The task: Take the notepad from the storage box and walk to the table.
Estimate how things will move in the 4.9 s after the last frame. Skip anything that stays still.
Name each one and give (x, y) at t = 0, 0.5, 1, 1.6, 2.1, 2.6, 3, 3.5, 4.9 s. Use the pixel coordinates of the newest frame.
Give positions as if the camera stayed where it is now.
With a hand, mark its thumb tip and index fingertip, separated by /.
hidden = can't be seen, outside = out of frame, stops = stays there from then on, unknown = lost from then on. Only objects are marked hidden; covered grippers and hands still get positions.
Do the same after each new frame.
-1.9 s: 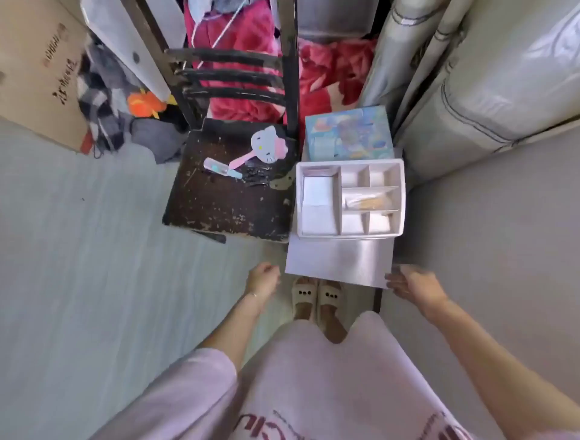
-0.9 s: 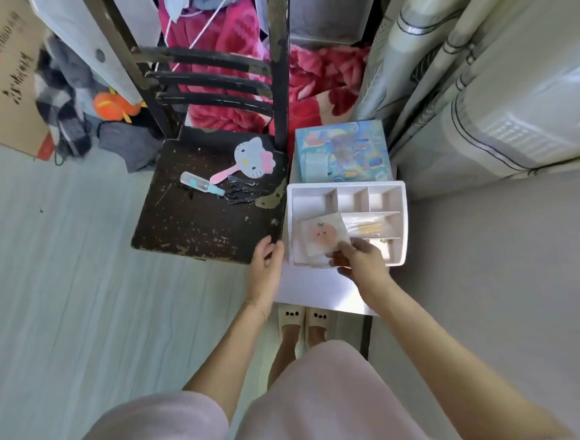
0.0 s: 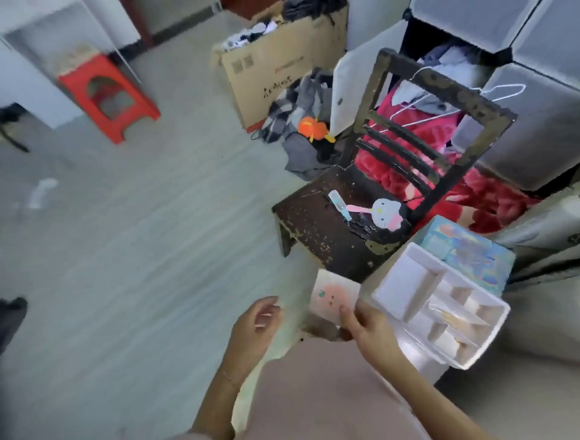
small notepad with peach cover: (333, 297) (332, 302) (206, 238) (151, 142) (98, 115) (50, 84) outside outside outside
left hand: (279, 310)/(281, 299) (182, 415)/(184, 408) (113, 322)/(121, 318) (67, 217)/(74, 216) (24, 186)/(32, 185) outside outside outside outside
right hand: (340, 307)/(334, 313) (343, 303)/(348, 309) (222, 239)/(224, 248) (166, 146)/(166, 152) (112, 120)/(111, 124) (64, 90)/(63, 94) (6, 61)/(11, 67) outside outside

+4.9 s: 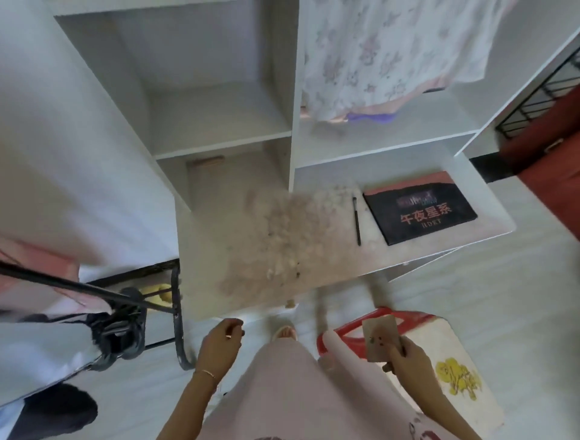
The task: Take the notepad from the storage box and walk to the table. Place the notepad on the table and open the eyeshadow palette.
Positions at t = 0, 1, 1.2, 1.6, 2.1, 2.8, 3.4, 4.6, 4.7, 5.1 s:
small notepad with peach cover: (381, 337) (343, 205) (334, 202) (344, 210) (364, 217) (366, 221) (339, 223) (331, 225) stops
black eyeshadow palette: (420, 209) (420, 209) (420, 209) (420, 209) (420, 209) (420, 209) (420, 209) (427, 202) (428, 202) (446, 205)
left hand: (236, 325)/(244, 323) (297, 252)/(285, 251) (295, 240)/(281, 245) (293, 249)/(280, 243) (352, 237)/(338, 224) (381, 229)/(363, 213) (313, 217)/(320, 225) (389, 218)/(380, 205) (390, 218)/(381, 206) (402, 206)/(402, 197)
right hand: (388, 339)/(383, 352) (342, 194)/(344, 179) (337, 191)/(338, 178) (358, 199)/(357, 192) (384, 211)/(383, 206) (379, 204)/(377, 204) (373, 216)/(373, 212) (412, 234)/(391, 198) (410, 233)/(390, 200) (422, 207)/(403, 192)

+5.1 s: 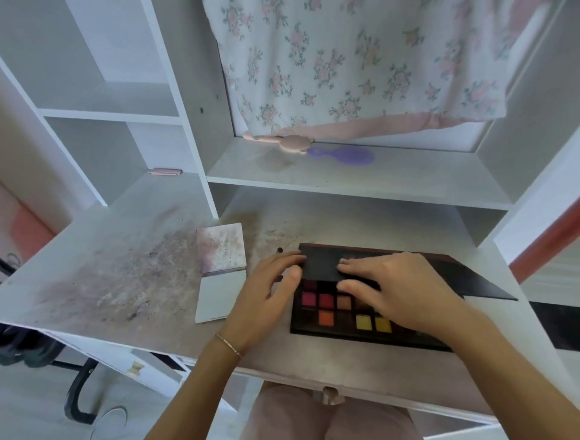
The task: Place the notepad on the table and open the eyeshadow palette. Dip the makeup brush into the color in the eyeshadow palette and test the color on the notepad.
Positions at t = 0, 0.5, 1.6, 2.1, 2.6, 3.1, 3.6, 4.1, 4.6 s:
small notepad with peach cover: (221, 271) (221, 271) (221, 271) (221, 271) (221, 271) (221, 271) (223, 272) (224, 271) (257, 276)
black eyeshadow palette: (394, 299) (398, 304) (385, 325) (382, 306) (379, 289) (373, 279) (373, 267) stops
thin black makeup brush: (279, 251) (279, 251) (279, 251) (279, 251) (279, 251) (279, 251) (279, 251) (245, 269) (298, 238)
left hand: (298, 265)/(311, 254) (307, 237)/(322, 233) (316, 271)/(308, 245) (337, 280)/(328, 242) (326, 245)/(321, 221) (258, 251)/(264, 240) (199, 266)/(193, 251) (198, 254)/(200, 248) (230, 256)/(235, 255)
right hand: (332, 279)/(323, 251) (358, 215)/(354, 223) (346, 283)/(349, 250) (346, 267)/(352, 236) (343, 255)/(344, 230) (338, 260)/(330, 241) (273, 256)/(261, 247) (262, 263)/(261, 262) (324, 255)/(303, 242)

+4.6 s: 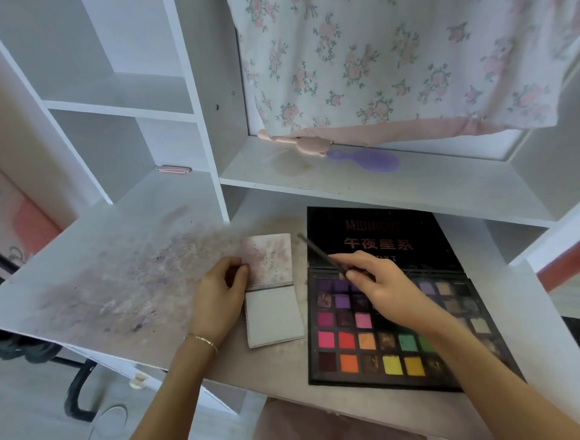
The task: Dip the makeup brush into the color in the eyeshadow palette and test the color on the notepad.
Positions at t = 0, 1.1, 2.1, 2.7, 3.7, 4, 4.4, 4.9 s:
small notepad with peach cover: (271, 288) (294, 294) stops
thin black makeup brush: (328, 259) (383, 275) (377, 278) (378, 276) (314, 278) stops
left hand: (243, 266)/(248, 265) (271, 267)/(273, 267) (271, 267)/(274, 269) (271, 266)/(275, 268) (268, 270)/(272, 268) stops
right hand: (345, 269)/(323, 254) (354, 276)/(352, 279) (349, 281)/(349, 285) (350, 281)/(349, 285) (290, 283)/(291, 287) stops

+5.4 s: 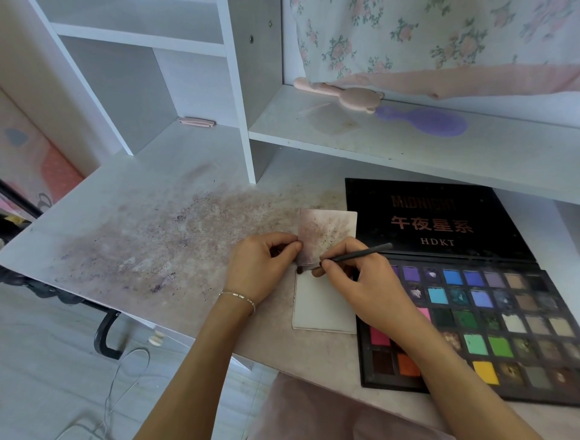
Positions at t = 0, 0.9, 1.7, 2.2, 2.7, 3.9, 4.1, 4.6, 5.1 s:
thin black makeup brush: (345, 258) (352, 254) (467, 273) (454, 279) (454, 277) (353, 264) stops
right hand: (320, 261)/(320, 264) (325, 255)/(324, 257) (422, 263)/(423, 267) (415, 272)/(416, 278) (418, 270)/(417, 275) (329, 261)/(328, 268) stops

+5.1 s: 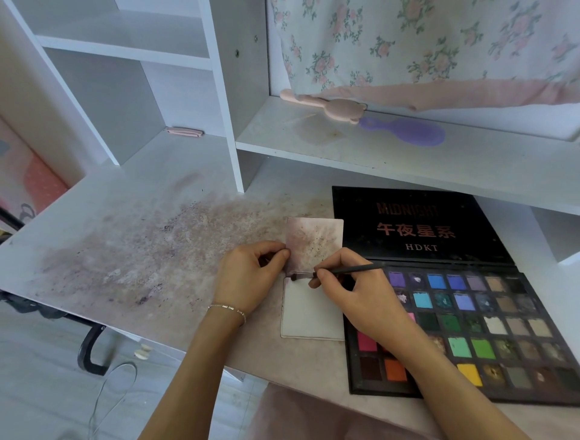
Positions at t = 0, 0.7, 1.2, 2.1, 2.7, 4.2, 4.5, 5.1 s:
thin black makeup brush: (338, 270) (337, 274) (337, 274) (421, 258) (451, 260) (386, 263) (348, 266) (340, 272)
right hand: (316, 269)/(314, 274) (315, 272)/(312, 278) (314, 272)/(312, 278) (393, 252)/(379, 246) (418, 261)/(415, 268) (353, 262)/(358, 265) (321, 266)/(324, 271) (313, 273)/(315, 277)

